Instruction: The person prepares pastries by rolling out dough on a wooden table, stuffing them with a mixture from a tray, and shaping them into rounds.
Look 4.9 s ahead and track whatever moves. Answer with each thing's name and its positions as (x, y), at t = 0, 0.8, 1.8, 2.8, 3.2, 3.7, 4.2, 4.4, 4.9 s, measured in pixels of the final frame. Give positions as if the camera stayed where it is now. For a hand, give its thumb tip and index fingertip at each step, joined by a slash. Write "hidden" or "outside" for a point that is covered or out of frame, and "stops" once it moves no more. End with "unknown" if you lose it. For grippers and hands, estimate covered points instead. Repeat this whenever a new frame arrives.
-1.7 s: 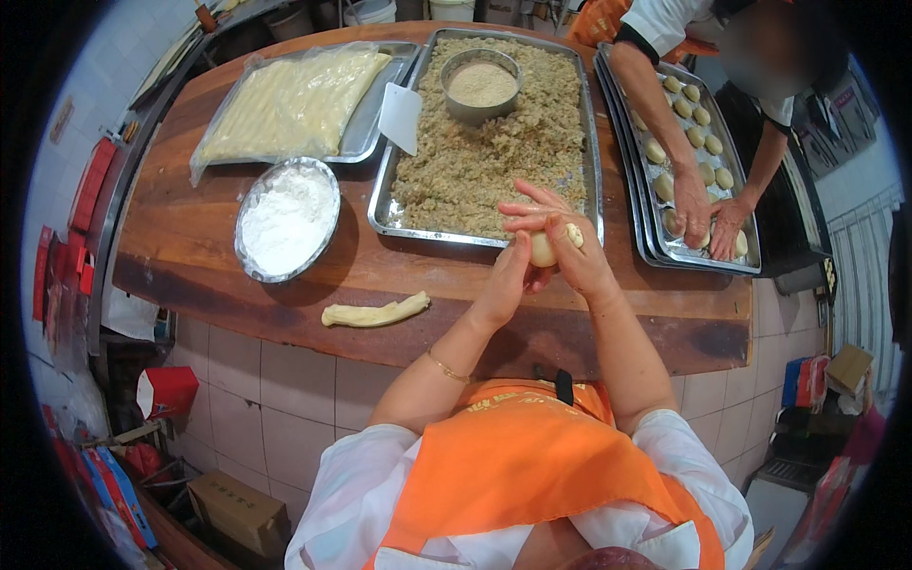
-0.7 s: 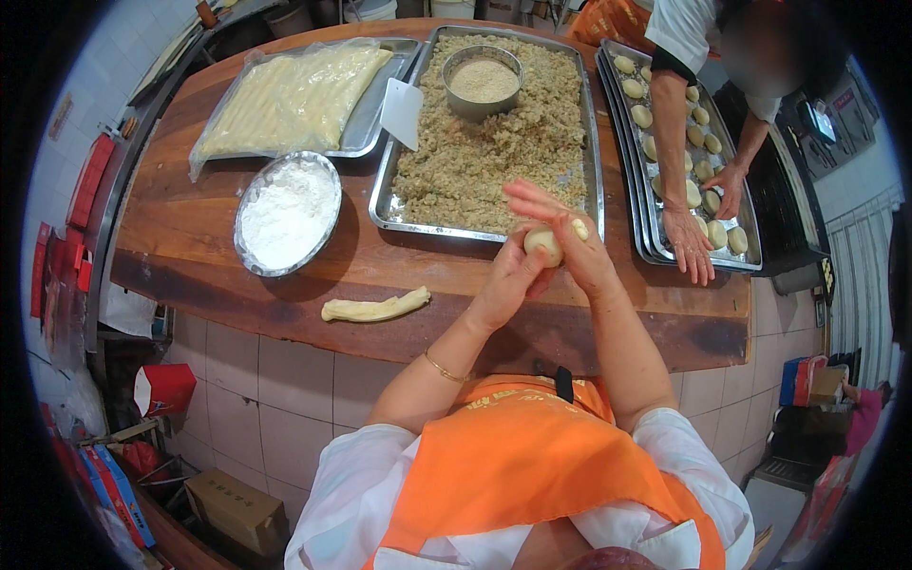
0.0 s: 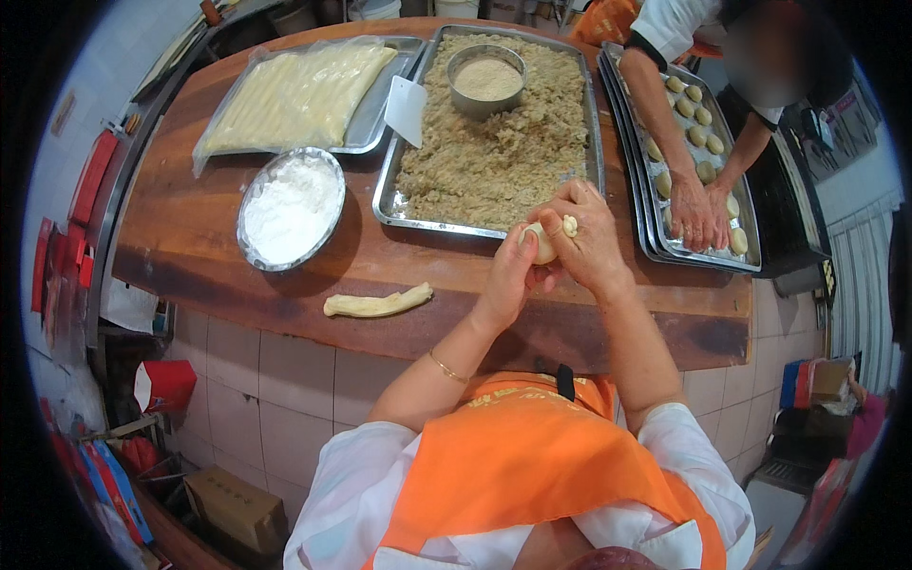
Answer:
round dough pastry: (540, 242) (529, 239) (525, 288) (502, 303) (495, 308) (496, 307) (498, 307) (499, 307) (505, 312)
small dough scrap: (570, 225) hidden hidden (584, 300) (586, 299) stops
left hand: (536, 229)/(555, 226) (505, 216)/(534, 214) (536, 297)/(540, 267) (518, 277)/(512, 244) (518, 274)/(514, 243) (498, 302)/(476, 268) (510, 272)/(490, 244) (490, 256)/(489, 237) (517, 290)/(511, 259)
right hand: (537, 213)/(539, 216) (557, 235)/(562, 226) (543, 287)/(542, 280) (585, 308)/(582, 292) (586, 309)/(583, 294) (569, 320)/(565, 309) (563, 324)/(557, 314) (566, 326)/(561, 315) (576, 326)/(570, 315)

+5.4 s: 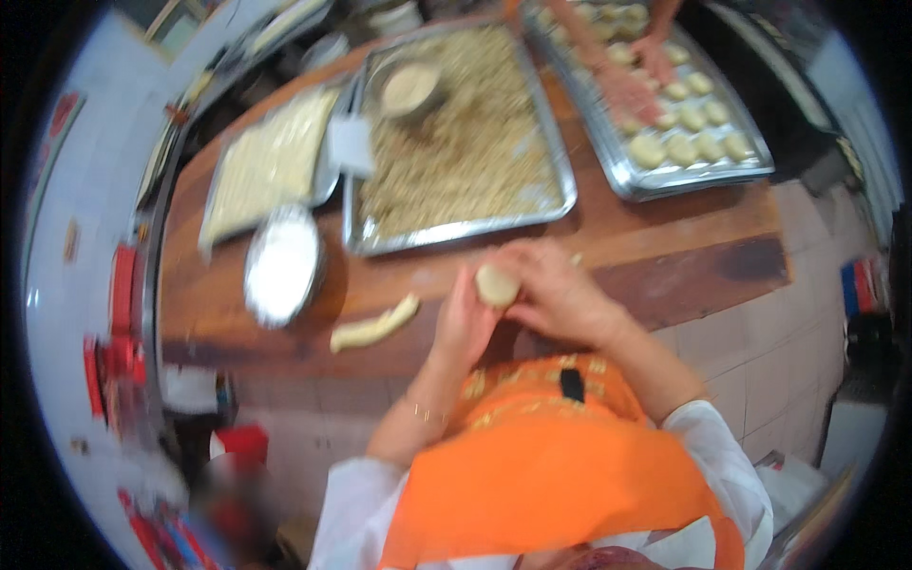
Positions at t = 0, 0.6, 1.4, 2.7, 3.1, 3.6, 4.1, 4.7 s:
round dough pastry: (497, 285) (547, 264) (587, 258) hidden (669, 230) stops
strip of dough: (376, 328) (376, 328) (376, 328) (387, 317) (383, 333) (454, 314) (460, 304) (442, 309)
left hand: (456, 267)/(492, 257) (528, 250)/(545, 240) (436, 301)/(443, 291) (383, 329)/(366, 302) (382, 357)/(366, 345) (443, 331)/(436, 305) (477, 311)/(473, 301) (463, 303)/(463, 294)
right hand: (511, 309)/(491, 266) (542, 282)/(526, 236) (584, 274)/(588, 237) (665, 215)/(665, 204) (435, 316)/(420, 298) (490, 314)/(485, 299) (480, 306)/(483, 289) (484, 299)/(484, 299)

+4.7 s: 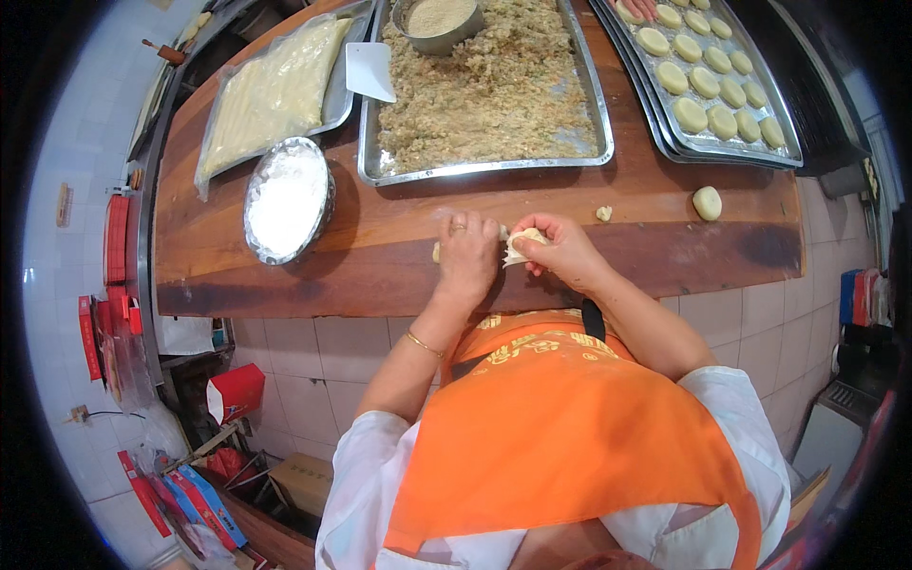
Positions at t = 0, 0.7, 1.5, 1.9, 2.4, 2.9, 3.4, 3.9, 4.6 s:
dough wrapper piece: (526, 244) (566, 239) (569, 238) (562, 241) (562, 241) (561, 244) (560, 247) (566, 250) (574, 255)
left hand: (489, 240)/(491, 231) (555, 233)/(550, 228) (513, 230)/(516, 220) (477, 213)/(477, 198) (477, 245)/(480, 223) (494, 239)/(489, 225) (510, 231)/(519, 195) (612, 260)/(634, 210) (629, 225)/(645, 179)
right hand: (516, 239)/(515, 239) (592, 228)/(589, 216) (578, 246)/(582, 230) (586, 239)/(593, 235) (480, 245)/(488, 224) (503, 232)/(501, 223) (564, 236)/(566, 231) (668, 214)/(665, 203) (687, 223)/(686, 206)

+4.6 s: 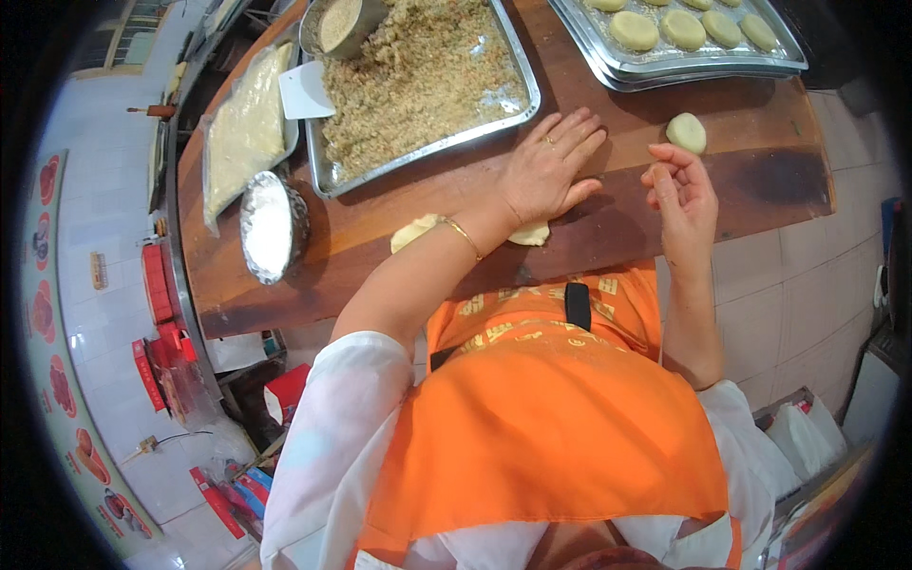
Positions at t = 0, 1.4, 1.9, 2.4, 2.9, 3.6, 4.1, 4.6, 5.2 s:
dough wrapper piece: (529, 231) (447, 243) (434, 231) (435, 231) (416, 225) (426, 220) (413, 179) (429, 103) (411, 89)
lump of filling: hidden hidden hidden hidden hidden (466, 53) (469, 44) (435, 46) (429, 92)
left hand: (591, 183)/(597, 126) (432, 236)/(436, 228) (420, 227)/(424, 222) (421, 227)/(426, 213) (398, 223)/(414, 198) (408, 215)/(430, 186) (402, 169)/(421, 144) (408, 91)/(429, 77) (417, 82)/(428, 69)
right hand: (653, 169)/(649, 149) (468, 117)/(408, 108) (453, 118)/(441, 119) (471, 102)/(469, 80) (440, 40)/(452, 58) (446, 31)/(463, 54) (464, 8)/(451, 31) (421, 51)/(419, 39) (427, 99)/(412, 77)

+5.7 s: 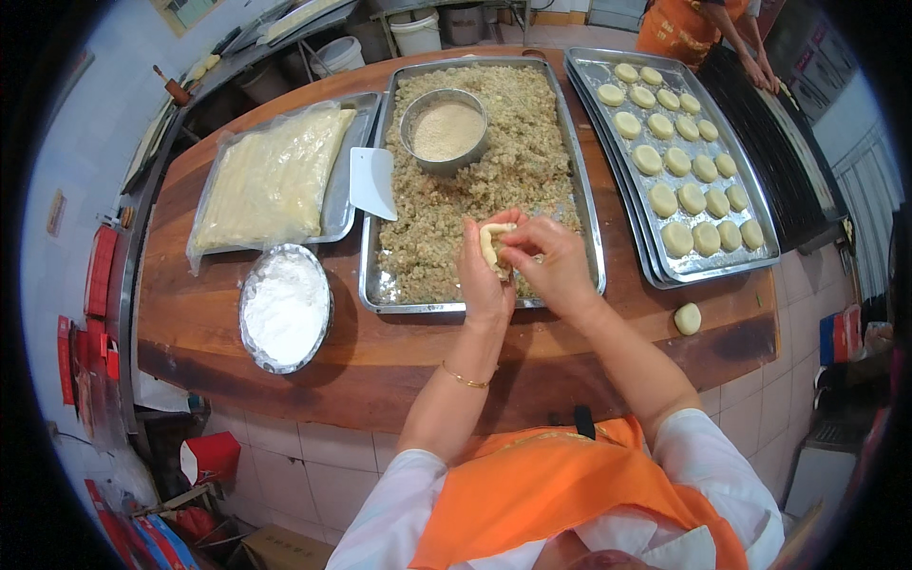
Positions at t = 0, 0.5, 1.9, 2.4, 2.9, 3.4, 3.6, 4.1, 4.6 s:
dough wrapper piece: (496, 247) (509, 264) (506, 284) (520, 272) (535, 285) (555, 293) (528, 311) (559, 321) (561, 325)
left hand: (462, 220)/(509, 211) (475, 230)/(499, 237) (487, 251)/(501, 249) (491, 262)/(521, 243) (506, 270)/(531, 254) (519, 281)/(544, 266) (494, 293)/(528, 283) (523, 310)/(546, 288) (538, 313)/(559, 305)
right hand: (505, 252)/(508, 238) (508, 268)/(502, 218) (499, 299)/(481, 244) (503, 291)/(497, 247) (513, 289)/(506, 238) (533, 289)/(512, 281) (514, 315)/(487, 285) (549, 317)/(508, 291) (577, 297)/(519, 304)

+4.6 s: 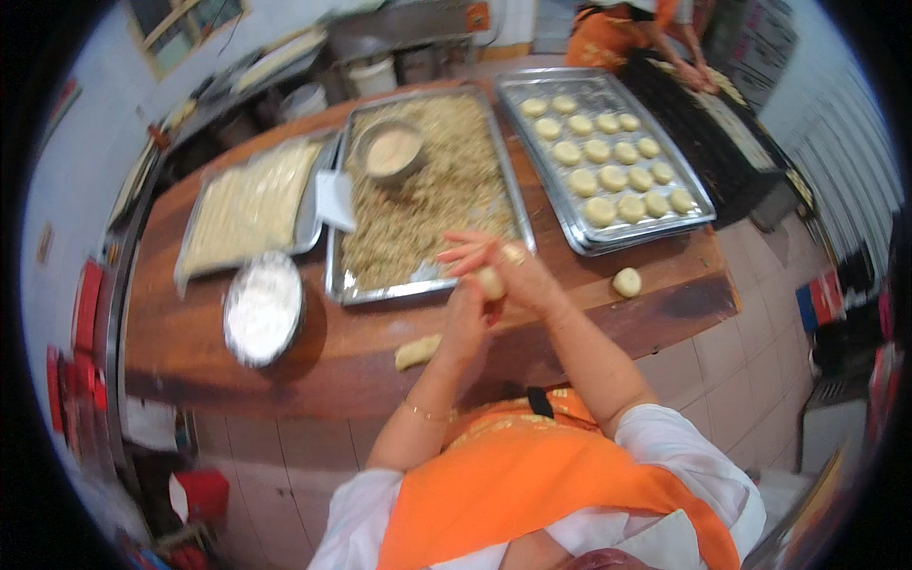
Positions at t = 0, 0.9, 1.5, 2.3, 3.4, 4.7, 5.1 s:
dough wrapper piece: (490, 282) (486, 289) (472, 288) (460, 281) (467, 305) (493, 353) (492, 355)
small dough scrap: (513, 254) (517, 257) (503, 263) (491, 264) hidden (527, 314) (527, 314)
left hand: (469, 274)/(493, 274) (480, 283)/(487, 262) (468, 278)/(473, 264) (433, 273)/(463, 262) (450, 282)/(482, 284) (498, 355)/(501, 330) (508, 315)/(503, 286)
right hand: (491, 245)/(452, 267) (498, 244)/(456, 272) (473, 266)/(484, 263) (481, 274)/(484, 266) (488, 302)/(484, 293) (506, 371)/(506, 339) (502, 365)/(502, 339)

